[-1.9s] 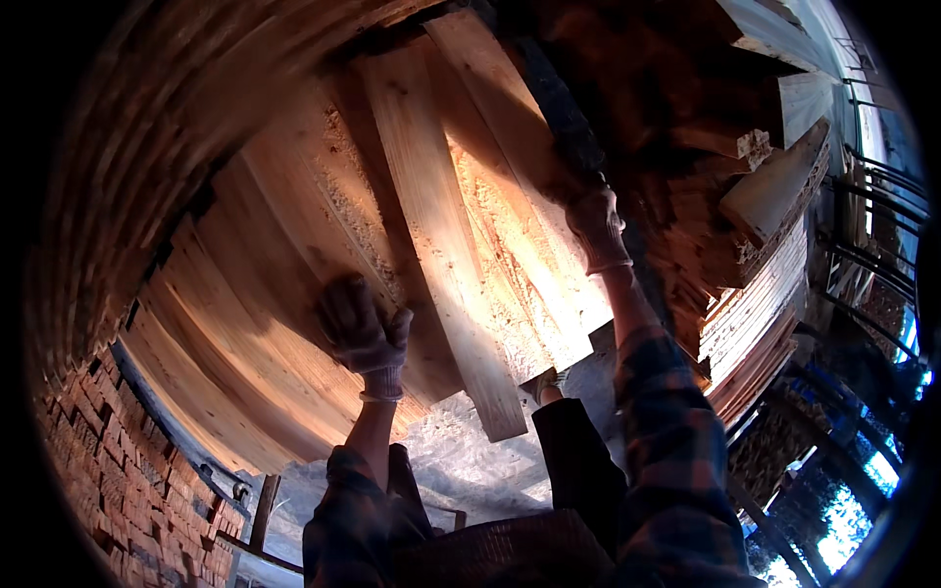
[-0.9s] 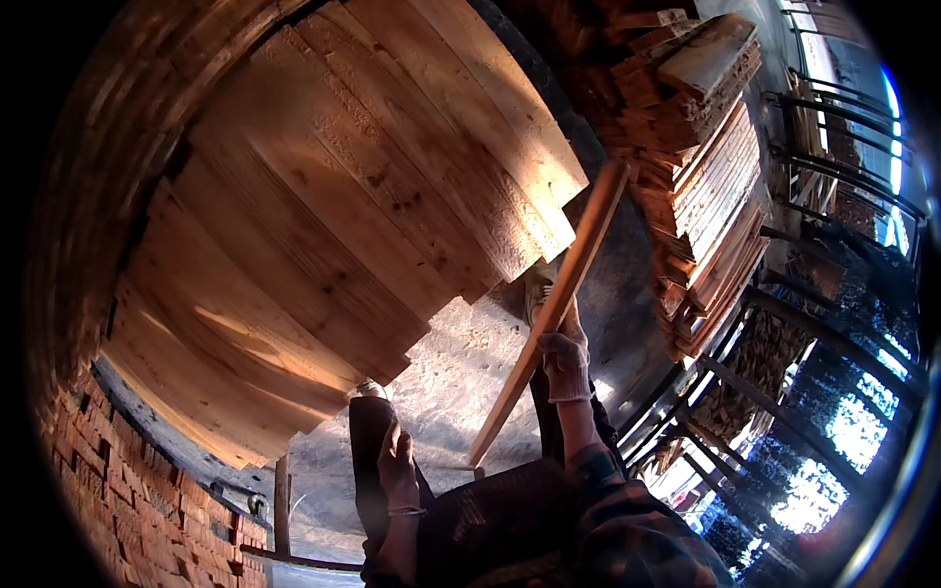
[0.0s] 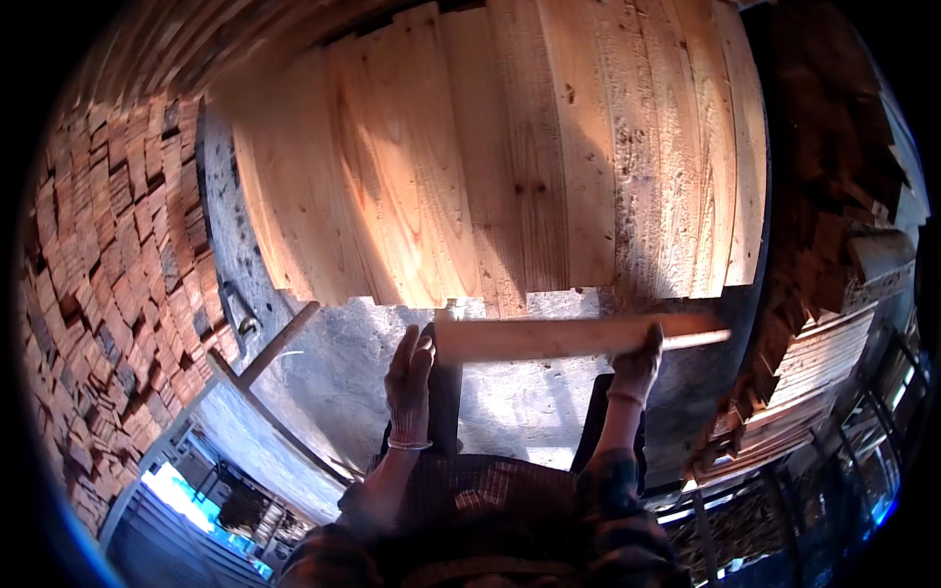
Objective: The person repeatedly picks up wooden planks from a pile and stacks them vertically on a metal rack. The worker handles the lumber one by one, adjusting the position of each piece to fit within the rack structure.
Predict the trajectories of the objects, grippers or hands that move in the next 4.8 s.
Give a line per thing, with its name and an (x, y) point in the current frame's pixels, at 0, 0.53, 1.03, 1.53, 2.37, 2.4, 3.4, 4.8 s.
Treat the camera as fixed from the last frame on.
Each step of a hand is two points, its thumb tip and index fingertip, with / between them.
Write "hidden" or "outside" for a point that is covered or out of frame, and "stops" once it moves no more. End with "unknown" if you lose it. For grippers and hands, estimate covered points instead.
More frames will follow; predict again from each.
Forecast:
long pine plank: (581, 337) (428, 307) (432, 314) (423, 297) (343, 71) (347, 76) hidden hidden
left hand: (423, 354)/(412, 333) (450, 333)/(441, 292) (376, 295)/(391, 281) (370, 327)/(397, 297) (377, 264)/(326, 236) (388, 263)/(336, 229) (582, 363)/(574, 309) (631, 506)/(661, 468)
right hand: (650, 332)/(645, 322) (473, 368)/(476, 317) (472, 335)/(456, 288) (473, 340)/(456, 288) (370, 93)/(333, 71) (375, 83)/(341, 67) (627, 421)/(644, 406) (682, 493)/(677, 476)

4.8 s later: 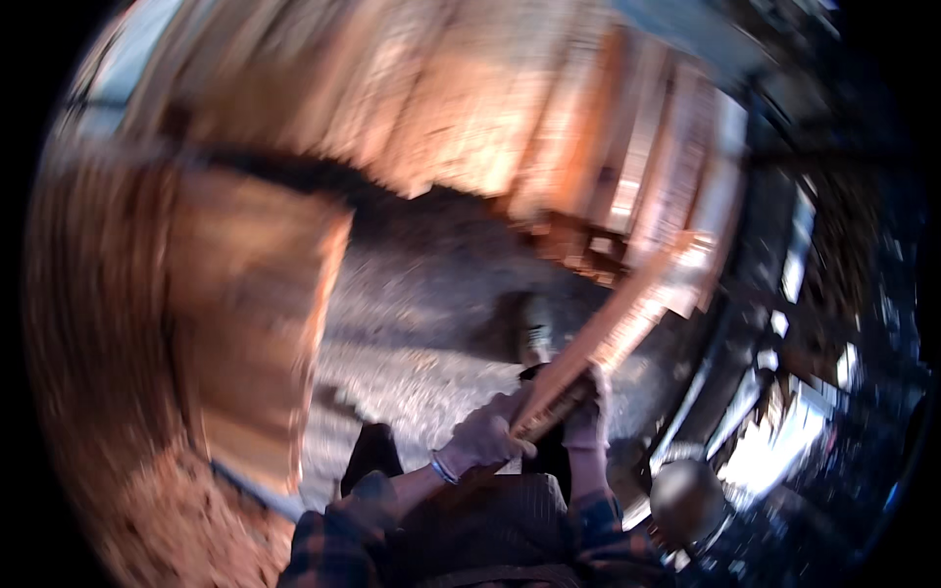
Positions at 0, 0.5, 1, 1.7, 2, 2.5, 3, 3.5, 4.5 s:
pale grained plank: (606, 331) (268, 427) (280, 438) (274, 434) (287, 426) (304, 406) (309, 396) (309, 416) (309, 416)
orange bark-edged plank: (581, 353) (297, 486) (319, 520) (276, 321) (288, 302) (315, 283) (316, 275) (279, 291) hidden
left hand: (532, 448)/(532, 380) (323, 520)/(313, 507) (300, 528)/(312, 518) (300, 443)/(265, 432) (308, 441)/(276, 427) (312, 446)/(280, 433) (318, 437)/(287, 422) (248, 304)/(236, 283) (350, 57)/(346, 40)
right hand: (599, 371)/(584, 358) (298, 442)/(267, 416) (286, 437)/(268, 440) (277, 333)/(248, 335) (275, 297)/(258, 310) (290, 262)/(282, 249) (291, 283)/(281, 277) (373, 282)/(386, 231) (413, 64)/(446, 46)

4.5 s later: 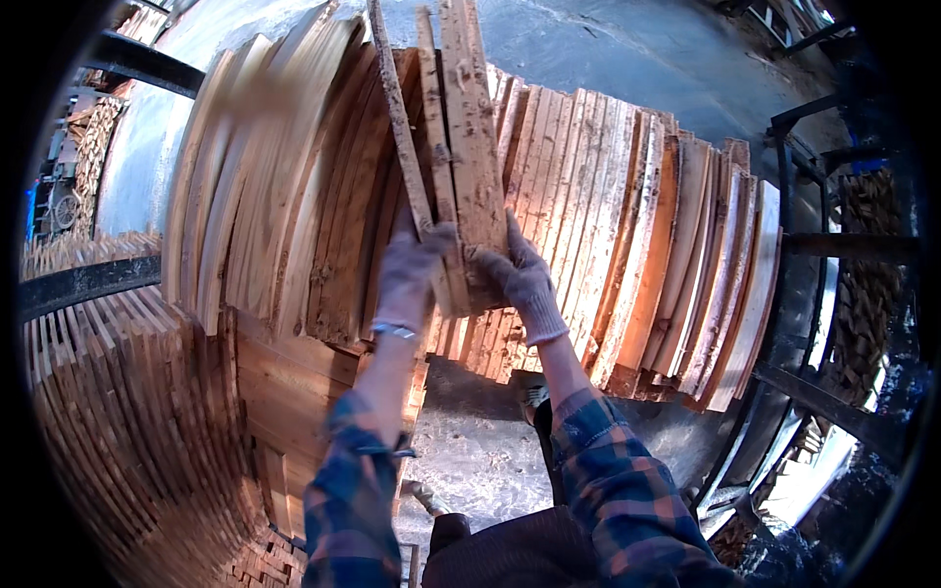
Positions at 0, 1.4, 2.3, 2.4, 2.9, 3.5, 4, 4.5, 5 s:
small bundle of planks: (448, 162) (312, 526) (305, 522) (302, 521) (308, 519) (314, 531) (318, 538) stops
reddish wooden plank: hidden hidden (278, 392) (268, 386) (255, 392) stops
left hand: (409, 236)/(402, 221) (348, 523)/(337, 521) (337, 524)/(324, 532) (334, 526)/(322, 533) (341, 530)/(330, 534) (334, 528)/(335, 520) (339, 547)/(338, 545) (347, 540)/(342, 535) (329, 545)/(327, 541)
right hand: (483, 260)/(508, 220) (334, 519)/(322, 496) (283, 385)/(265, 393) (272, 381)/(258, 389) (258, 385)/(246, 399) (329, 517)/(330, 513) (335, 507)/(313, 485) (340, 530)/(323, 502) (336, 542)/(320, 515)

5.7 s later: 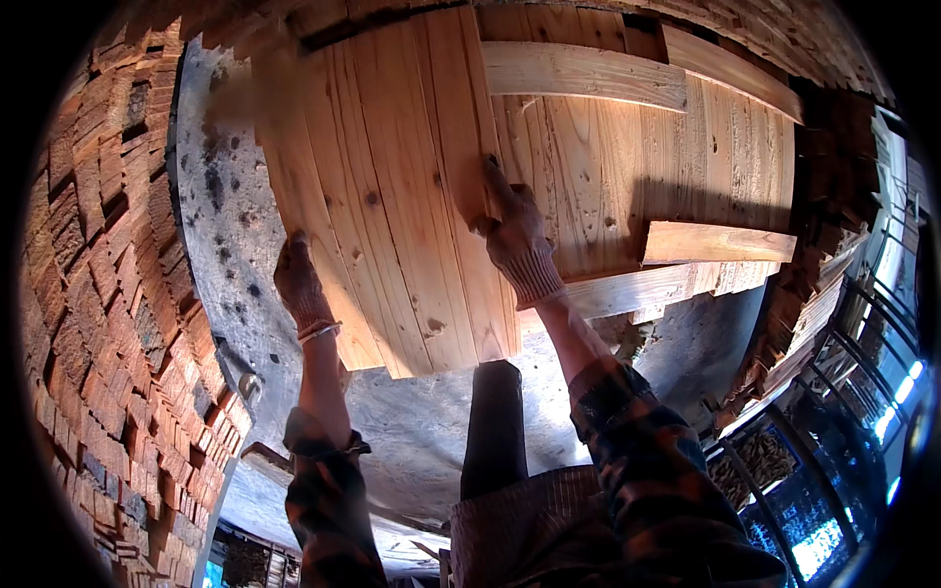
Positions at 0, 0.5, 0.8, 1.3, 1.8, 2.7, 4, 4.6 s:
small bundle of planks: (397, 198) (411, 177) (471, 200) stops
large bundle of planks: hidden hidden hidden (816, 311) (816, 315) (800, 316) (791, 298) (712, 193)
left hand: (293, 248)/(286, 244) (363, 323)/(390, 311) (390, 360)/(411, 360) (753, 325)/(727, 296) (760, 293)/(779, 264) (745, 255)/(749, 257) (743, 321)/(717, 280) (599, 197)/(547, 149)
right hand: (476, 226)/(490, 162) (492, 236)/(517, 184) (559, 299)/(585, 241) (751, 363)/(747, 361) (775, 338)/(768, 337) (752, 359)/(744, 346) (798, 310)/(803, 277) (741, 203)/(761, 158)

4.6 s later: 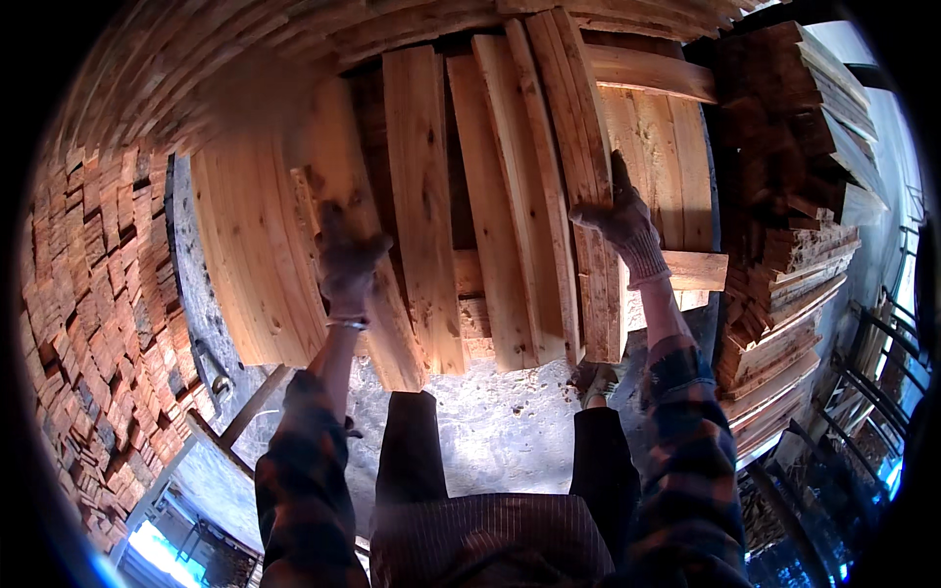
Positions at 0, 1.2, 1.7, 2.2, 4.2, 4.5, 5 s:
large bundle of planks: (485, 213) (465, 220) (440, 219) (470, 216) (585, 189) (587, 184) (594, 217)
left hand: (385, 241)/(330, 209) (317, 280)/(276, 261) (337, 284)/(291, 257) (329, 289)/(285, 262) (532, 183)/(488, 149) (532, 185)/(482, 153) (476, 177)/(450, 142)
right hand: (572, 217)/(616, 156) (544, 228)/(594, 167) (477, 230)/(534, 171) (537, 220)/(560, 174) (674, 204)/(711, 175) (684, 198)/(697, 180) (675, 283)/(701, 265)

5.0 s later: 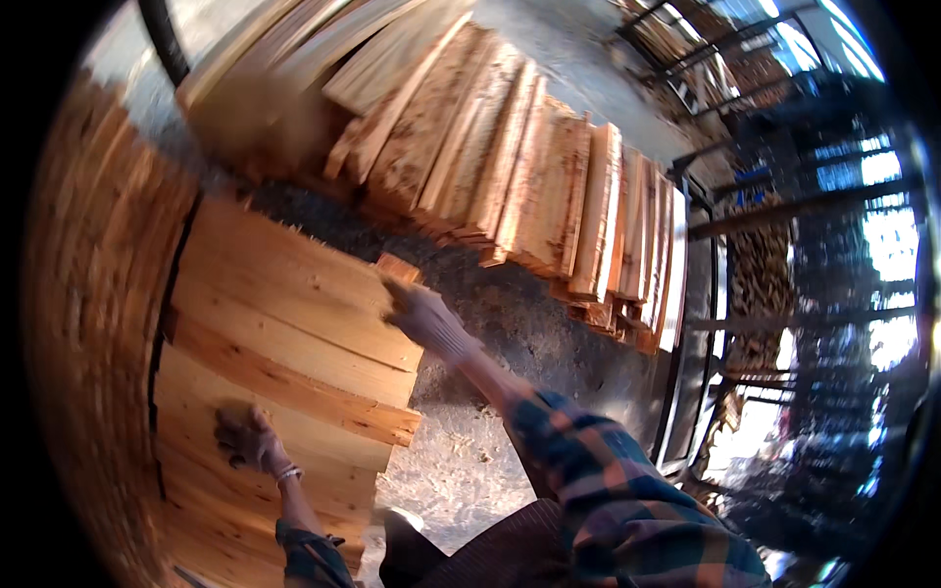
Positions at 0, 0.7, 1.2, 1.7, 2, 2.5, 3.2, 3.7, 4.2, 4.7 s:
bundle of bark-edged planks: (591, 206) (591, 206) (587, 200) (597, 266) (568, 373) (205, 458) (168, 452) (339, 560) outside (386, 557)
bundle of rough pale planks: (607, 210) (607, 210) (605, 207) (621, 272) (596, 366) (261, 424) (199, 424) (466, 427) (454, 409) (422, 363)
left hand: (250, 419)/(220, 423) (576, 304)/(537, 279) (590, 278)/(566, 238) (618, 356)/(570, 317) (581, 468)/(535, 446) (326, 557)/(266, 505) (298, 530)/(244, 490) (361, 575)/(342, 555) outside (373, 572)/(368, 562)
right hand: (391, 320)/(392, 279) (608, 342)/(605, 330) (569, 310)/(570, 294) (601, 324)/(589, 320) (583, 409)/(567, 403) (385, 554)/(370, 439) (311, 551)/(256, 432) (464, 459)/(456, 421) (461, 403)/(448, 397) (426, 451)/(408, 413)

